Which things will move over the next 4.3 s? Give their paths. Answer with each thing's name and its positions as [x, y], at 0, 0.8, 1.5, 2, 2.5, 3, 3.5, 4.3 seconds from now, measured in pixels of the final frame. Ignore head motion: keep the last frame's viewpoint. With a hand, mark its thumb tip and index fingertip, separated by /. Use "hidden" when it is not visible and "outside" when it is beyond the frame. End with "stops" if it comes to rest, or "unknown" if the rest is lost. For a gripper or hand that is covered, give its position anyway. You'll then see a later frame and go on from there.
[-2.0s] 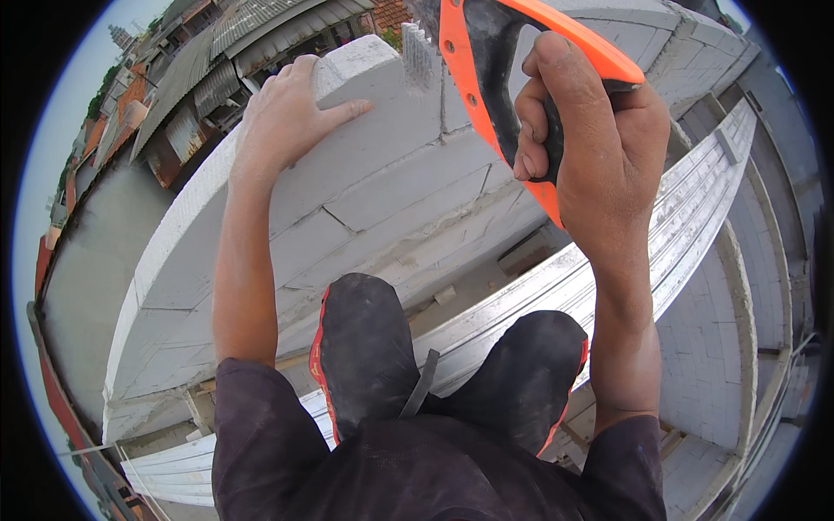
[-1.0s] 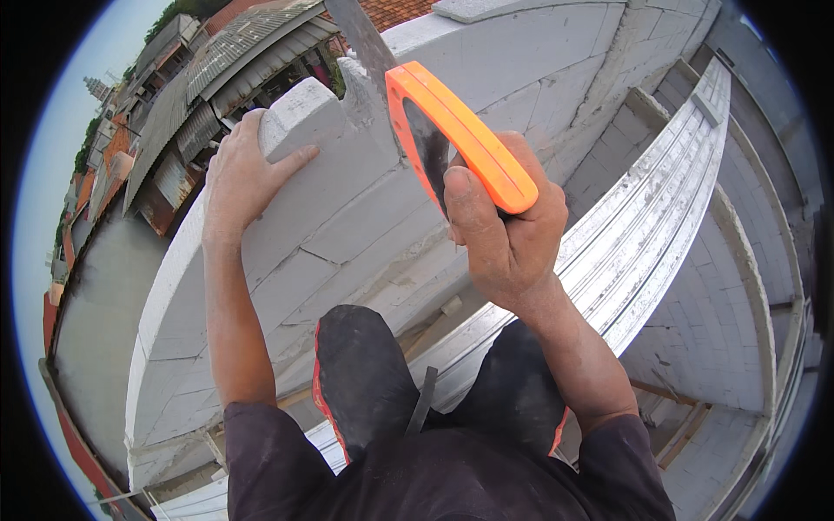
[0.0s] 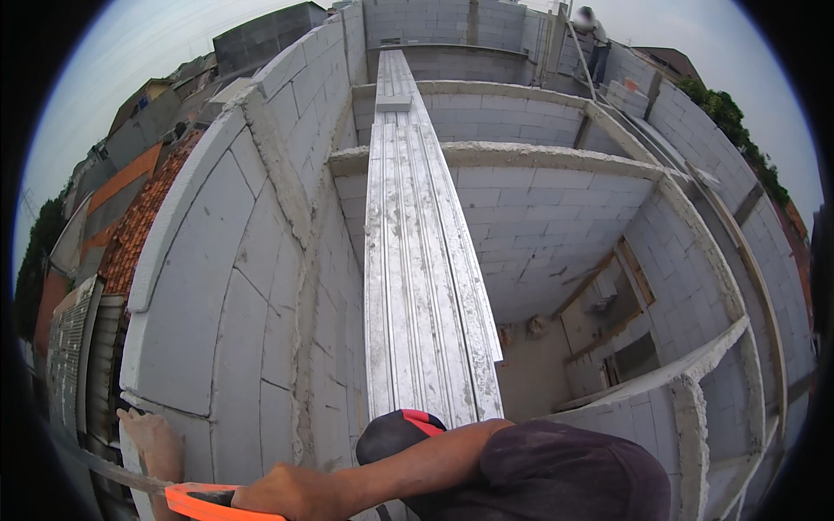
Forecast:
hand saw with orange and black handle: [167, 491] [144, 438] [118, 444] [112, 423] [118, 428] [116, 446] [128, 426] [98, 416]
left hand: [177, 438]/[154, 429] [150, 474]/[118, 469] [157, 468]/[130, 468] [152, 466]/[125, 466] [153, 470]/[129, 473] stops
right hand: outside/[230, 512] [190, 452]/[181, 429] [118, 436]/[136, 434] [103, 415]/[107, 396] [114, 410]/[120, 399] [120, 450]/[122, 426] [115, 423]/[127, 411] [123, 425]/[144, 423]

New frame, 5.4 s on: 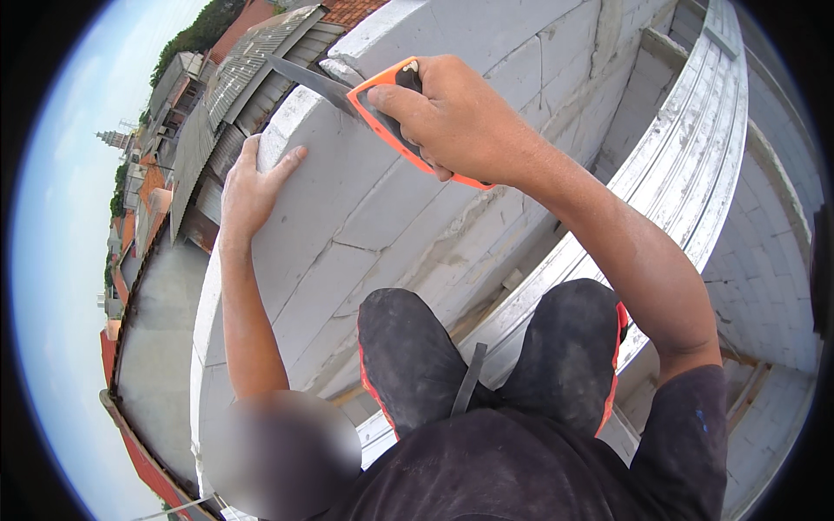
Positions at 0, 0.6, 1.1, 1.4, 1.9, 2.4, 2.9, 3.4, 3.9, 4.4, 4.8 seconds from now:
hand saw with orange and black handle: [358, 98] [315, 70] [309, 81] [313, 93] [288, 81] [389, 3] [568, 22] [596, 25] [563, 34] outside outside
left hand: [294, 151]/[260, 143] [304, 151]/[257, 139] [313, 150]/[267, 137] [314, 149]/[264, 135] [313, 150]/[267, 139] [312, 143]/[266, 120] [355, 143]/[332, 122] [381, 161]/[352, 127] [470, 304]/[457, 268] [451, 343]/[439, 334] [434, 413]/[423, 401]
right hand: [377, 100]/[407, 128] [367, 90]/[394, 114] [352, 102]/[386, 112] [365, 66]/[395, 105] [336, 81]/[377, 117] [540, 4]/[510, 46] [706, 122]/[653, 123] [722, 155]/[671, 139] [684, 172]/[636, 143] unknown

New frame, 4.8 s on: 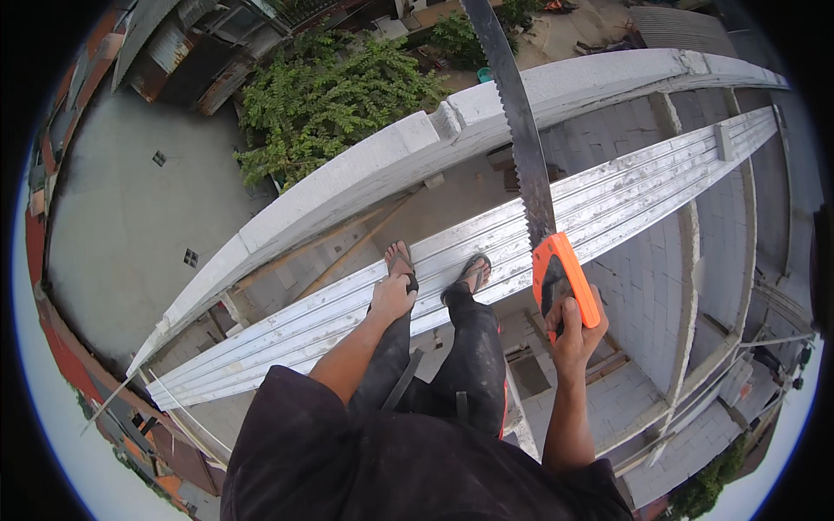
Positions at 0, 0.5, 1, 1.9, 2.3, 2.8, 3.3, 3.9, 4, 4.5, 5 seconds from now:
hand saw with orange and black handle: [543, 228] [523, 198] [479, 185] [566, 191] [608, 332] [561, 391] [549, 349] [529, 289] [527, 284] [456, 299] [373, 357]
left hand: [417, 294]/[408, 286] [412, 202]/[385, 162] [402, 163]/[382, 126] [405, 165]/[382, 120] [384, 321]/[372, 310] [337, 359]/[336, 359] [347, 344]/[350, 335] [384, 387]/[389, 382] [380, 392]/[385, 388] [345, 407]/[348, 403] [273, 418]/[281, 415]
right hand: [569, 296]/[563, 300] [546, 277]/[552, 271] [498, 229]/[503, 222] [562, 279]/[572, 266] [586, 378]/[586, 376] [560, 406]/[554, 408] [570, 350]/[567, 363] [572, 285]/[581, 296] [564, 280]/[575, 289] [472, 290]/[484, 300] [388, 351]/[396, 362]

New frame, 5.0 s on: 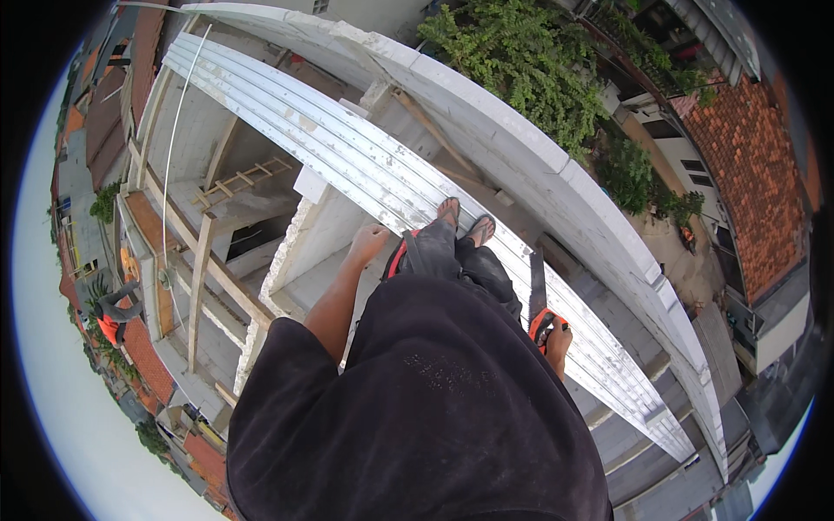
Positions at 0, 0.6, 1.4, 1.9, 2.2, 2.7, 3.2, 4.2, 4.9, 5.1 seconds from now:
hand saw with orange and black handle: [538, 306] [519, 309] [455, 219] [430, 169] [459, 173] [482, 163] [476, 150] [465, 126] [450, 121] [449, 120]
left hand: [387, 235]/[388, 238] [352, 189]/[349, 191] [392, 106]/[389, 102] [459, 81]/[463, 64] [482, 88]/[485, 68] [482, 88]/[486, 69] [488, 92]/[493, 75] [482, 93]/[482, 80] [488, 91]/[483, 79] [490, 89]/[485, 77]
right hand: [557, 317]/[550, 324] [529, 320]/[520, 324] [423, 263]/[423, 256] [377, 175]/[391, 181] [413, 171]/[428, 180] [444, 161]/[457, 166] [449, 145]/[464, 147] [447, 150]/[459, 148] [435, 143]/[448, 143] [435, 140]/[448, 141]

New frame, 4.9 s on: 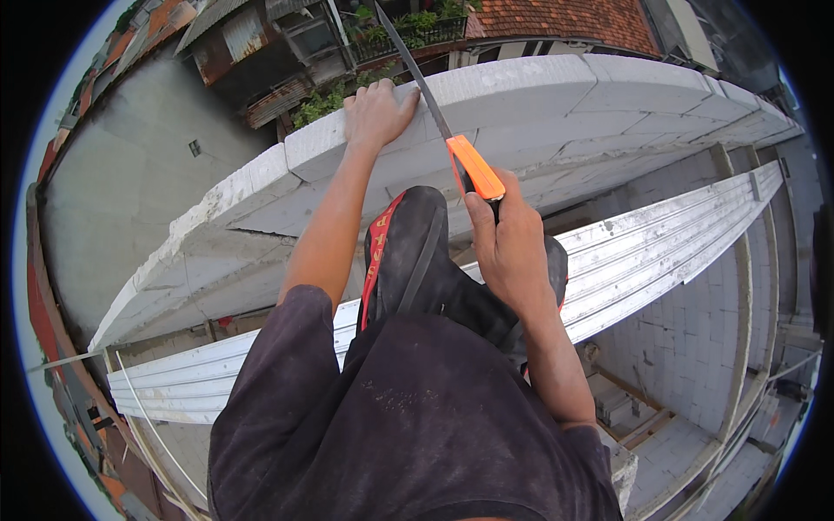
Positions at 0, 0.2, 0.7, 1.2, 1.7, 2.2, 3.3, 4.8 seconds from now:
hand saw with orange and black handle: [446, 133] [443, 132] [448, 148] [445, 149] [446, 142] [449, 152] [473, 233] [468, 196]
left hand: [413, 89]/[388, 92] [412, 85]/[386, 90] [414, 85]/[388, 86] [416, 85]/[389, 86] [417, 83]/[389, 81] [400, 82]/[388, 84] stops
right hand: [471, 195]/[484, 176] [467, 190]/[481, 173] [469, 203]/[484, 190] [464, 220]/[481, 201] [466, 215]/[484, 192] [473, 222]/[484, 204] [487, 299]/[499, 275] [481, 268]/[498, 246]

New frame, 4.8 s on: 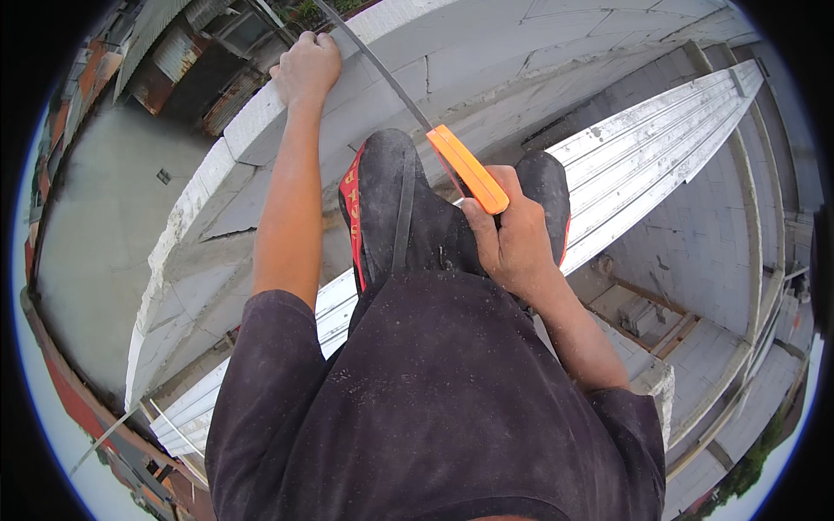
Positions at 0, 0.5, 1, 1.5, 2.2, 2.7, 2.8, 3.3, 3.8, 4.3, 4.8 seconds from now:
hand saw with orange and black handle: [425, 124] [401, 90] [396, 82] [382, 70] [449, 157] [453, 170] [441, 161] [435, 130] [419, 114] [415, 104] [415, 117]
left hand: [323, 37]/[314, 42] [324, 37]/[313, 41] [321, 35]/[313, 40] [322, 35]/[313, 40] [318, 38]/[312, 42] [314, 43]/[307, 47] [315, 41]/[307, 45] [305, 44]/[292, 47] [303, 45]/[293, 49] [312, 43]/[303, 52] [320, 40]/[312, 46]
right hand: [461, 201]/[475, 172] [446, 163]/[464, 145] [439, 156]/[457, 142] [421, 139]/[442, 127] [482, 228]/[493, 206] [485, 237]/[495, 215] [478, 222]/[488, 203] [452, 213]/[466, 184] [441, 198]/[454, 169] [450, 189]/[463, 168] [466, 188]/[475, 172]

